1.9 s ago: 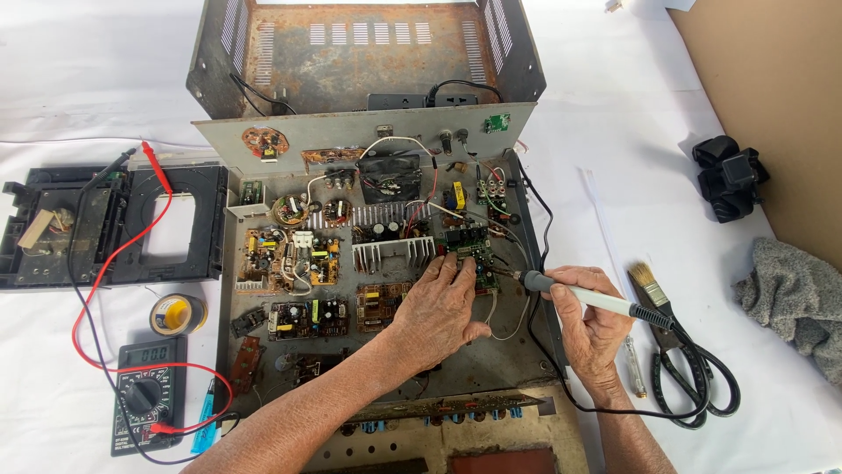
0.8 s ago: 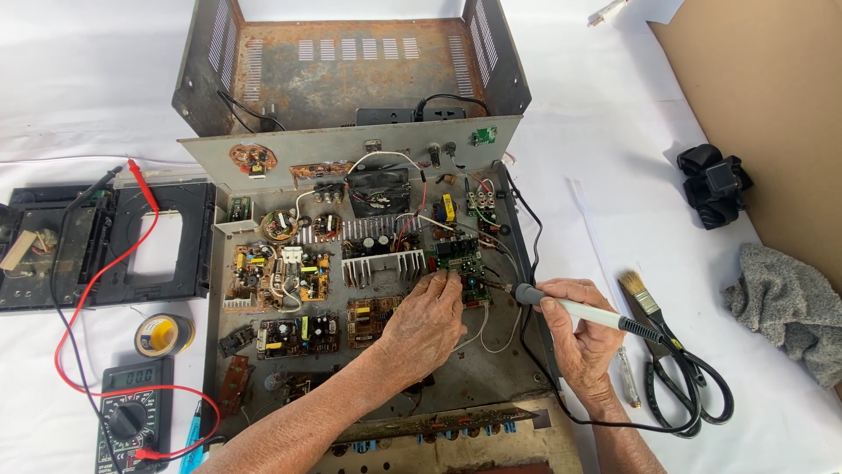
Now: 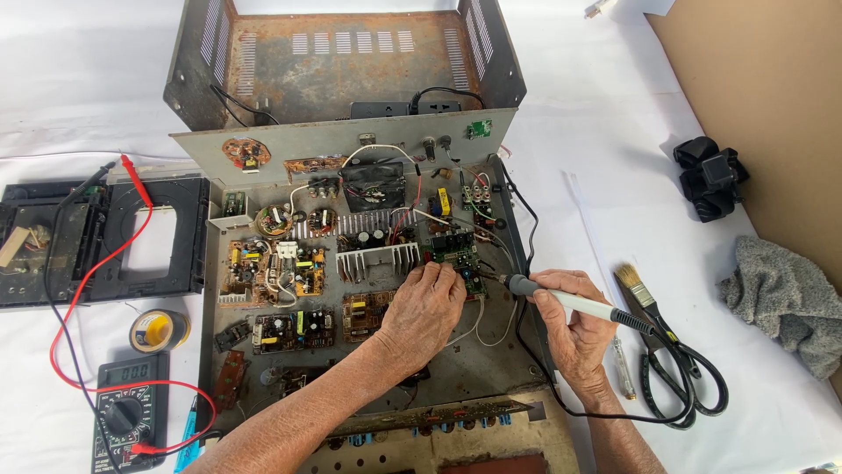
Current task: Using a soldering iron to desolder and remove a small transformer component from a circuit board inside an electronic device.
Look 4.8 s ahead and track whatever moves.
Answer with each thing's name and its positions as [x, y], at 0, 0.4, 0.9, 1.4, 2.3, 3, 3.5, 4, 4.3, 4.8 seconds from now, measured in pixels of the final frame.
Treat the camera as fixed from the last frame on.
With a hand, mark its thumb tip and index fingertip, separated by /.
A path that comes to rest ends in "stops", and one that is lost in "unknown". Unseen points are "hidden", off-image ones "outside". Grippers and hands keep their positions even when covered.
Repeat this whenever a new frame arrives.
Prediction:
white and grey soldering iron: [562, 299] [563, 299] [564, 298] [563, 297] [561, 297] [560, 300] [560, 298] [562, 294] [556, 282] [549, 259]
left hand: [456, 308]/[453, 278] [444, 312]/[454, 283] [441, 309]/[453, 282] [441, 309]/[453, 282] [454, 300]/[459, 276] [442, 305]/[455, 279] [446, 306]/[458, 279] [444, 310]/[457, 279] stops
right hand: [541, 288]/[543, 282] [541, 288]/[542, 282] [546, 286]/[546, 281] [543, 286]/[545, 280] [541, 291]/[540, 280] [541, 287]/[540, 282] [541, 285]/[538, 282] [545, 280]/[543, 277] [537, 269]/[537, 264] [526, 247]/[527, 247]

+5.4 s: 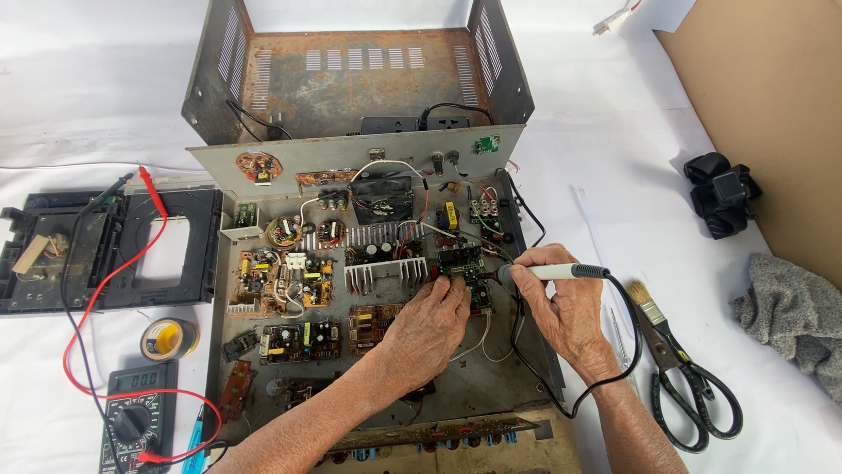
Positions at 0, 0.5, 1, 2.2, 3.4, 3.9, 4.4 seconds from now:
white and grey soldering iron: [539, 273] [553, 273] [553, 272] [537, 281] [537, 282] [543, 288] [530, 294]
left hand: [445, 331]/[465, 293] [444, 332]/[465, 294] [445, 330]/[465, 293] [449, 324]/[467, 293] [471, 362]/[484, 309] [466, 361]/[478, 312] [470, 349]/[480, 312]
right hand: [517, 261]/[517, 263] [530, 263]/[528, 265] [529, 262]/[527, 264] [508, 274]/[512, 270] [511, 280]/[513, 274] [520, 282]/[523, 273] [506, 292]/[506, 285]

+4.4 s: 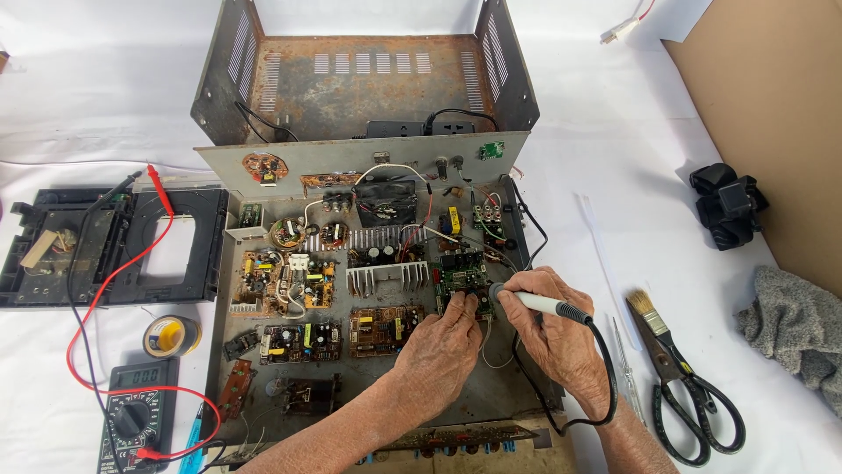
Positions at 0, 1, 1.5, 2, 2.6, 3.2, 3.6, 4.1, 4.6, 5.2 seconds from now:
white and grey soldering iron: [529, 300] [535, 295] [519, 299] [520, 297] [510, 293] [511, 290] [505, 288] [488, 285] [497, 279] [515, 273]
left hand: [469, 354]/[480, 317] [459, 367]/[479, 321] [459, 368]/[480, 322] [461, 376]/[483, 320] [465, 375]/[485, 324] [465, 367]/[487, 324] [462, 367]/[486, 323] [464, 369]/[488, 322] [442, 422]/[438, 348] [381, 443]/[375, 376]
right hand: [505, 298]/[505, 291] [510, 289]/[513, 278] [496, 297]/[498, 286] [496, 294]/[500, 280] [487, 291]/[485, 282] [490, 288]/[489, 275] [481, 287]/[480, 278] [462, 288]/[462, 281] [471, 279]/[473, 273] [490, 269]/[491, 267]

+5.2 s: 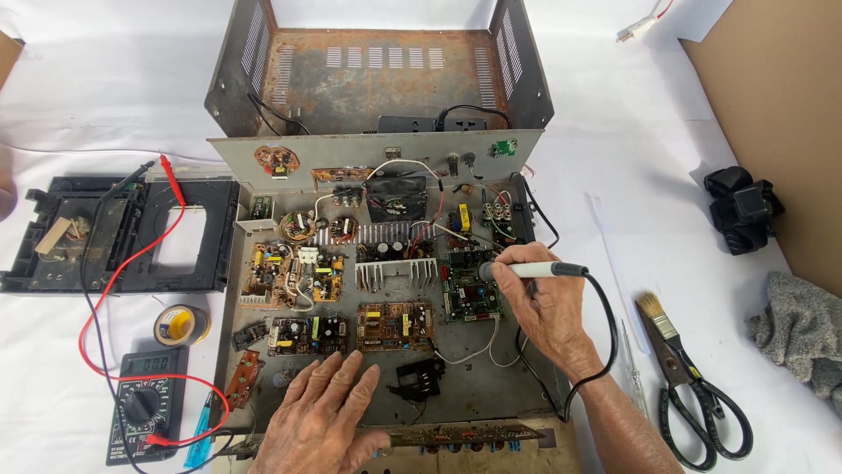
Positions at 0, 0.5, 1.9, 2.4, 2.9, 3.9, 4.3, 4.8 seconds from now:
white and grey soldering iron: [522, 270] [514, 271] [545, 287] [557, 315] [543, 341] [577, 362] [579, 360] [584, 364]
black electrical tape roll: [178, 325] [178, 325] [178, 325] [178, 325] [178, 325] [165, 318] [130, 312] [145, 323]
left hand: [382, 435]/[378, 369] [396, 461]/[395, 390] [397, 469]/[395, 392] [399, 462]/[391, 393] [393, 455]/[388, 395] [181, 342]/[164, 292] [152, 331]/[123, 295] [146, 343]/[151, 307]
right hand: [498, 266]/[498, 264] [490, 270]/[491, 266] [516, 284]/[512, 283] [534, 308]/[527, 302] [513, 329]/[519, 317] [555, 348]/[560, 330] [561, 348]/[567, 333] [561, 351]/[568, 335]

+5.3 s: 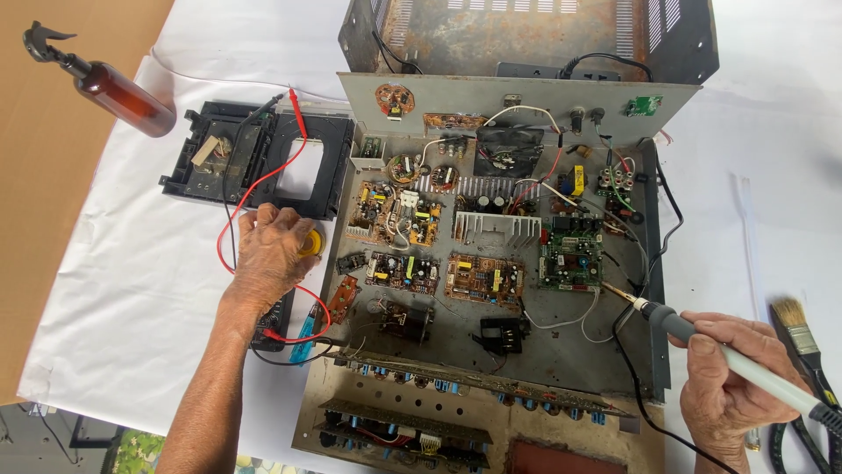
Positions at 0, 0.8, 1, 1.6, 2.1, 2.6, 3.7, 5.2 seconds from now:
white and grey soldering iron: [720, 352] [729, 347] [724, 339] [705, 334] [698, 330] [694, 327] [688, 326] [688, 331]
yellow solder wire spool: [308, 242] [539, 292] [581, 296] [569, 290] [570, 279] [569, 273] stops
left hand: [312, 262]/[311, 226] [532, 319]/[548, 271] [575, 317]/[598, 287] [558, 304]/[586, 281] [572, 298]/[579, 272] [570, 292]/[578, 264] [564, 289]/[575, 253] [569, 284]/[575, 262]
right hand: [697, 333]/[706, 321] [706, 327]/[708, 317] [700, 319]/[698, 312] [678, 315]/[679, 304] [666, 311]/[670, 301] [661, 310]/[667, 299] [652, 309]/[661, 295] [660, 312]/[662, 302]

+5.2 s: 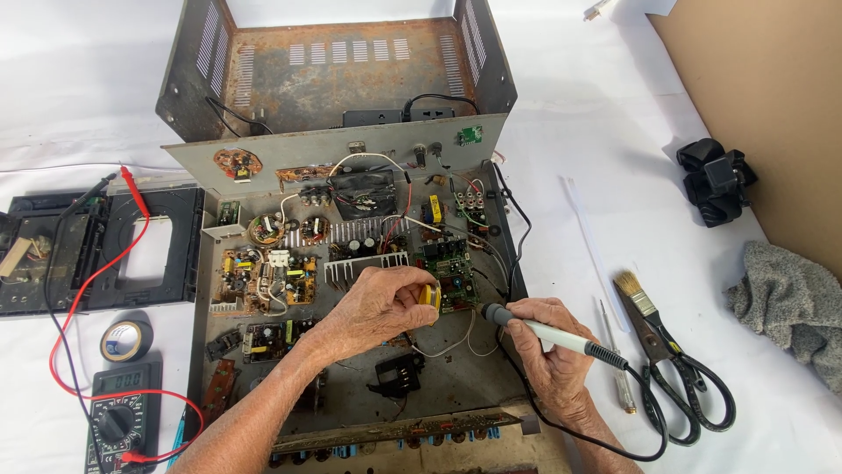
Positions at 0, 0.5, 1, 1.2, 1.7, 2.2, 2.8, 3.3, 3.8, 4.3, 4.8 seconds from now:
white and grey soldering iron: [539, 330] [532, 335] [527, 341] [523, 341] [516, 350] stops
right hand: [515, 319]/[515, 309] [504, 324]/[506, 313] [497, 332]/[505, 319] [493, 333]/[501, 320] stops

